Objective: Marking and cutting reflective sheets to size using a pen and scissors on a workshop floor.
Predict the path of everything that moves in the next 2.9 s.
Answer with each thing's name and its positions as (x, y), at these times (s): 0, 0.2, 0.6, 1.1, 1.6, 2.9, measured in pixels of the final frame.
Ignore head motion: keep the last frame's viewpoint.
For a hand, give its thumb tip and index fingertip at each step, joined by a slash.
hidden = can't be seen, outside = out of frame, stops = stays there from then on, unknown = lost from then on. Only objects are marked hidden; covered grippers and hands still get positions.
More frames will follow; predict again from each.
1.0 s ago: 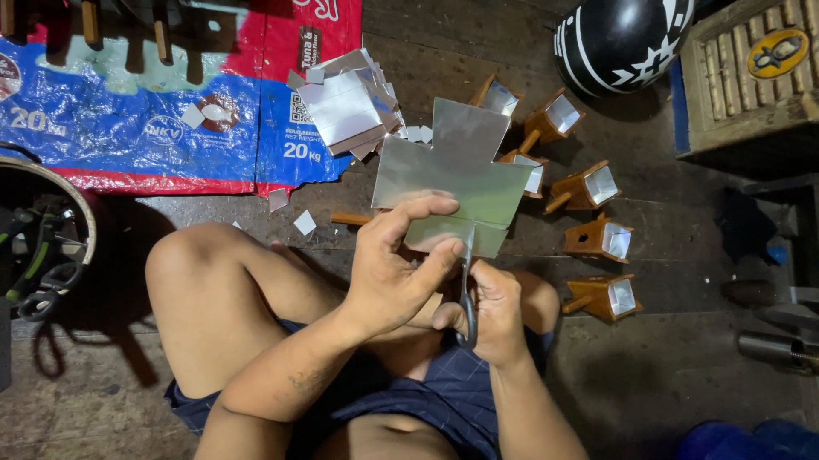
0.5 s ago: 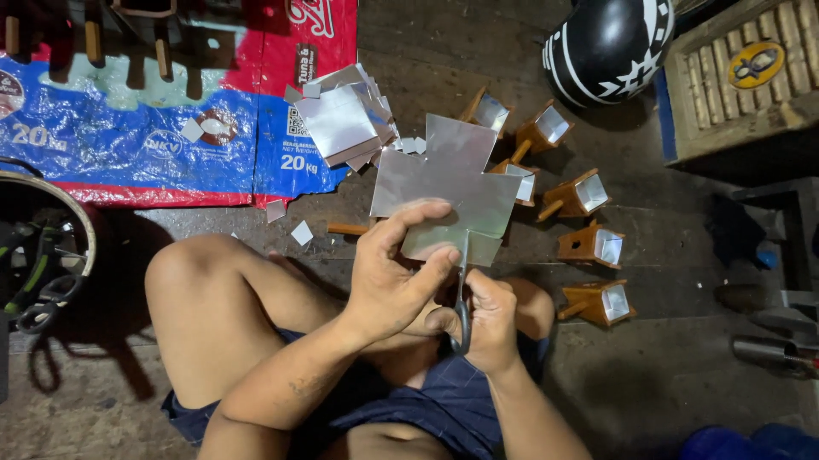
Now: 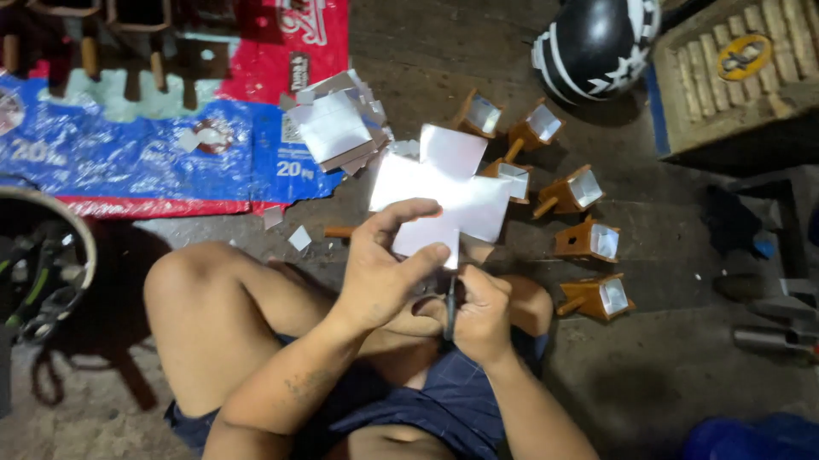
cross-shaped reflective sheet: (440, 197) (444, 198) (466, 213) (441, 199) (391, 181) (374, 164)
metal scissors with dark handles: (452, 299) (453, 289) (527, 276) (557, 276) (458, 252) (451, 249)
left hand: (448, 255)/(438, 208) (437, 244)/(419, 198) (460, 264)/(430, 198) (438, 252)/(370, 164) (354, 192)/(323, 145) (344, 170)/(315, 154)
right hand: (409, 301)/(431, 284) (427, 289)/(439, 275) (471, 268)/(521, 256) (525, 278)/(550, 259) (452, 281)/(460, 232) (455, 259)/(461, 255)

